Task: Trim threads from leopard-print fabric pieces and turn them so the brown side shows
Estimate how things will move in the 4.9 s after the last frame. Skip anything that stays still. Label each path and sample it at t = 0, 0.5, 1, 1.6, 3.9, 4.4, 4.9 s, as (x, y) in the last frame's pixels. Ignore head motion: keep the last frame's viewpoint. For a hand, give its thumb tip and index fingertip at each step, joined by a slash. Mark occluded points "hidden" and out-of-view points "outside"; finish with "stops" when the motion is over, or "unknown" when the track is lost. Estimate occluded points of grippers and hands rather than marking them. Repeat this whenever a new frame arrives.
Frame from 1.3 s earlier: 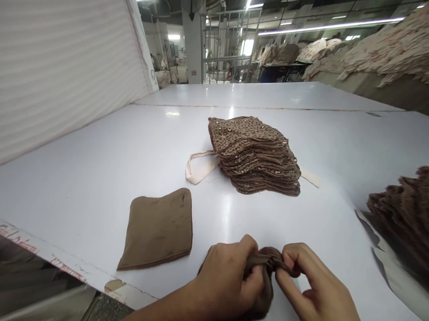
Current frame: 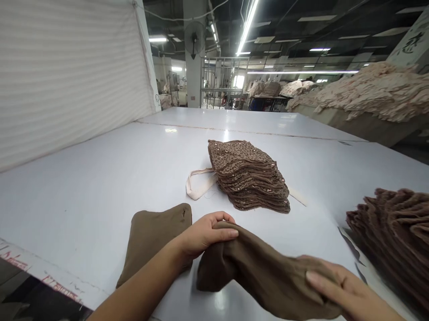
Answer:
brown fabric piece: (261, 270) (240, 267) (267, 268) (259, 282) (290, 296) (270, 309) (261, 302)
left hand: (239, 231)/(236, 226) (239, 285)/(249, 238) (263, 312)/outside (264, 257)/(261, 263) (262, 291)/(257, 267) (285, 270)/(282, 279) (259, 237)/(257, 260)
right hand: (308, 271)/(297, 273) (254, 261)/(248, 251) (282, 250)/(282, 256) (275, 274)/(273, 265) unknown

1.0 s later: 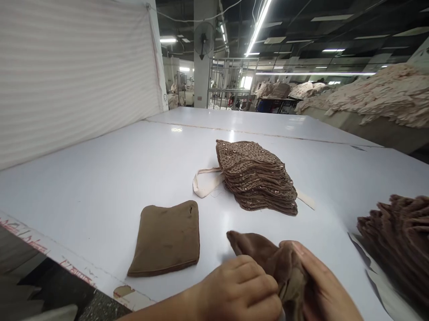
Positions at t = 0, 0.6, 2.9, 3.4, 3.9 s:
brown fabric piece: (275, 266) (268, 279) (297, 296) (279, 304) (270, 296)
left hand: (271, 307)/(274, 316) (273, 254)/(269, 261) (269, 289)/(263, 266) (295, 268)/(291, 277) (268, 235)/(265, 257)
right hand: (291, 250)/(290, 255) (283, 272)/(281, 263) unknown

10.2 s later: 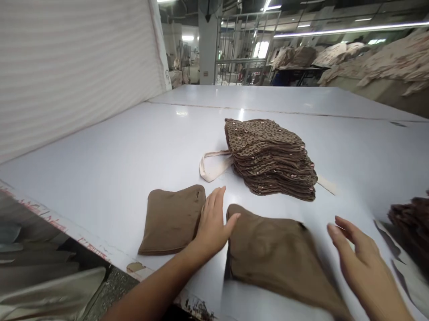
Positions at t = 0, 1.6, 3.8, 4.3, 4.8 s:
brown fabric piece: (278, 257) (220, 212) (164, 210) stops
leopard-print fabric piece: (260, 134) (260, 134) (264, 131) (314, 211) (326, 269)
left hand: (241, 212)/(232, 191) (189, 185)/(184, 174) unknown
right hand: (336, 230)/(335, 215) (242, 201)/(246, 181) (299, 129)/(299, 133) (376, 259)/(363, 271) outside

